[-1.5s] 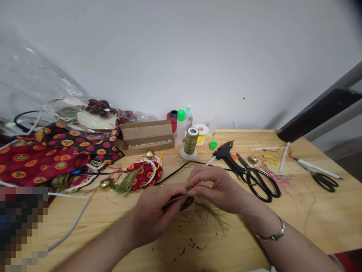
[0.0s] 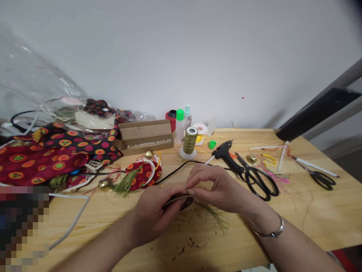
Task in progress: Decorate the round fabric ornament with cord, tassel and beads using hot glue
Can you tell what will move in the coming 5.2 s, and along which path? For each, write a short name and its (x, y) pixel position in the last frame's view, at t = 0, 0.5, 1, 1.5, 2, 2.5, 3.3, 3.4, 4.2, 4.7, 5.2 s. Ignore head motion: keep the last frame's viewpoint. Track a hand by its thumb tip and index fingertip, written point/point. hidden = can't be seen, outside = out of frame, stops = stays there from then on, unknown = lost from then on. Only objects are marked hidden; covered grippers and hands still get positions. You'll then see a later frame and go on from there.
round patterned fabric ornament: (180, 201) (180, 201) (180, 200) (180, 201) (180, 201) (180, 201) (180, 200) (180, 201) (181, 201) (178, 201) (172, 201)
left hand: (180, 200)/(192, 195) (180, 198)/(191, 197) (180, 197)/(189, 198) (180, 199)/(187, 197) (181, 199)/(193, 195) (181, 198)/(191, 196) (180, 198)/(191, 192) (179, 198)/(191, 193) (179, 197)/(190, 195) (176, 193)/(183, 192) (172, 183)/(171, 180)
right hand: (189, 190)/(186, 195) (189, 189)/(187, 195) (190, 185)/(189, 198) (187, 190)/(186, 196) (186, 190)/(186, 196) (188, 185)/(189, 197) (186, 187)/(186, 194) (186, 187)/(186, 194) (187, 186)/(189, 197) (188, 180)/(181, 186) (187, 203)/(180, 200)

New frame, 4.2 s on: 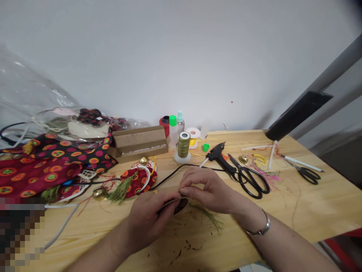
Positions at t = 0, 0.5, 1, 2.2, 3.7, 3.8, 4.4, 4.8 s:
round patterned fabric ornament: (175, 204) (172, 205) (167, 205) (170, 208) (171, 209) (172, 209) stops
left hand: (174, 201)/(184, 198) (171, 197)/(178, 196) (166, 187)/(166, 184) (172, 193)/(172, 190) (175, 199)/(172, 192) (176, 198)/(172, 193) (175, 199)/(177, 198) (175, 200)/(179, 203)
right hand: (181, 189)/(183, 200) (181, 183)/(175, 189) (180, 206)/(174, 203) (176, 189)/(178, 194) (178, 190)/(179, 196) (178, 190)/(179, 196) (177, 191)/(181, 197) (177, 194)/(183, 194)

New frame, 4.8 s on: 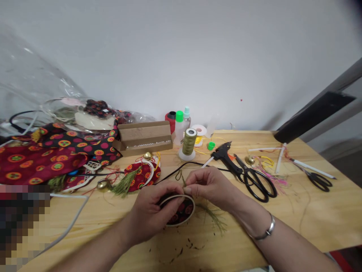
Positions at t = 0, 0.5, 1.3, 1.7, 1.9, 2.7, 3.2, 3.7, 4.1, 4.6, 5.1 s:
round patterned fabric ornament: (177, 209) (177, 210) (178, 210) (178, 212) (177, 211) (175, 209) (175, 208) (171, 199) (172, 199) (174, 204) (174, 206)
left hand: (179, 197)/(183, 200) (180, 198)/(182, 199) (182, 198)/(181, 189) (181, 198)/(180, 193) (181, 198)/(180, 191) (179, 196)/(177, 190) (179, 197)/(177, 191) (175, 185)/(168, 183) (176, 186)/(169, 184) (178, 193)/(174, 188) (178, 192)/(176, 189)
right hand: (181, 192)/(187, 192) (182, 192)/(187, 194) (181, 190)/(190, 198) (180, 193)/(189, 198) (181, 193)/(185, 193) (184, 185)/(182, 190) (185, 184)/(181, 191) (197, 182)/(184, 179) (182, 174)/(185, 184) (178, 185)/(182, 188) (178, 185)/(183, 191)

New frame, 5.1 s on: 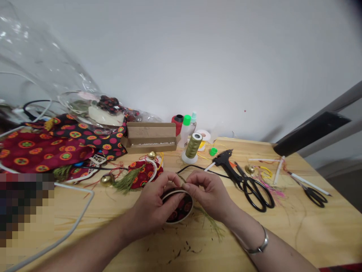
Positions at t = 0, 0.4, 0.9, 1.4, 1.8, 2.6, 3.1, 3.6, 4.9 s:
left hand: (182, 193)/(180, 189) (181, 194)/(179, 189) (184, 194)/(181, 190) (183, 195)/(182, 191) (183, 195)/(187, 191) (183, 193)/(186, 190) (181, 190)/(183, 188) stops
right hand: (183, 185)/(187, 191) (183, 186)/(187, 190) (182, 186)/(188, 191) (182, 189)/(188, 188) (182, 190)/(191, 180) (184, 184)/(195, 181) (194, 176)/(194, 181) (201, 182)/(202, 178) (196, 202)/(187, 202)

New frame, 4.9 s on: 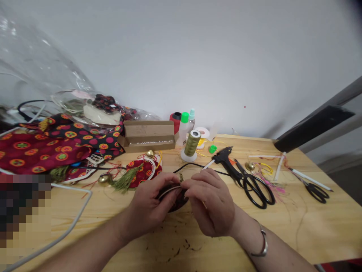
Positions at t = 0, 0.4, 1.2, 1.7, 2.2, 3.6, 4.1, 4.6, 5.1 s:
right hand: (193, 200)/(185, 201) (199, 187)/(192, 185) (197, 190)/(188, 187) (200, 185)/(195, 182) (183, 182)/(183, 189) (182, 181)/(184, 190) (183, 184)/(185, 192) (186, 179)/(186, 190) (188, 187)/(182, 183)

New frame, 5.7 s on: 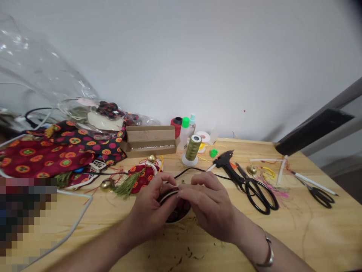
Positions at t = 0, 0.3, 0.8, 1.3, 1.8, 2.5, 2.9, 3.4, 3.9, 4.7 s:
round patterned fabric ornament: (176, 205) (175, 202) (175, 201) (176, 201) (173, 202) (173, 195) (173, 195) (173, 193) (173, 191) (175, 197)
black hot glue gun: (225, 160) (225, 160) (225, 160) (225, 160) (225, 161) (227, 160) (257, 156) (235, 173) (227, 173) (235, 177)
left hand: (181, 193)/(176, 187) (178, 187)/(172, 182) (178, 189)/(172, 183) (179, 189)/(177, 181) (180, 184)/(176, 180) (178, 182)/(174, 175) (177, 184)/(176, 178) (176, 184)/(175, 179) (176, 182)/(174, 176) (180, 186)/(179, 181)
right hand: (192, 195)/(177, 199) (194, 193)/(178, 190) (197, 182)/(192, 177) (220, 157)/(223, 177) (232, 169)/(232, 162) (228, 168)/(232, 171) (256, 169)/(250, 165) (217, 181)/(219, 180) (215, 181)/(211, 182) (220, 188)/(227, 187)

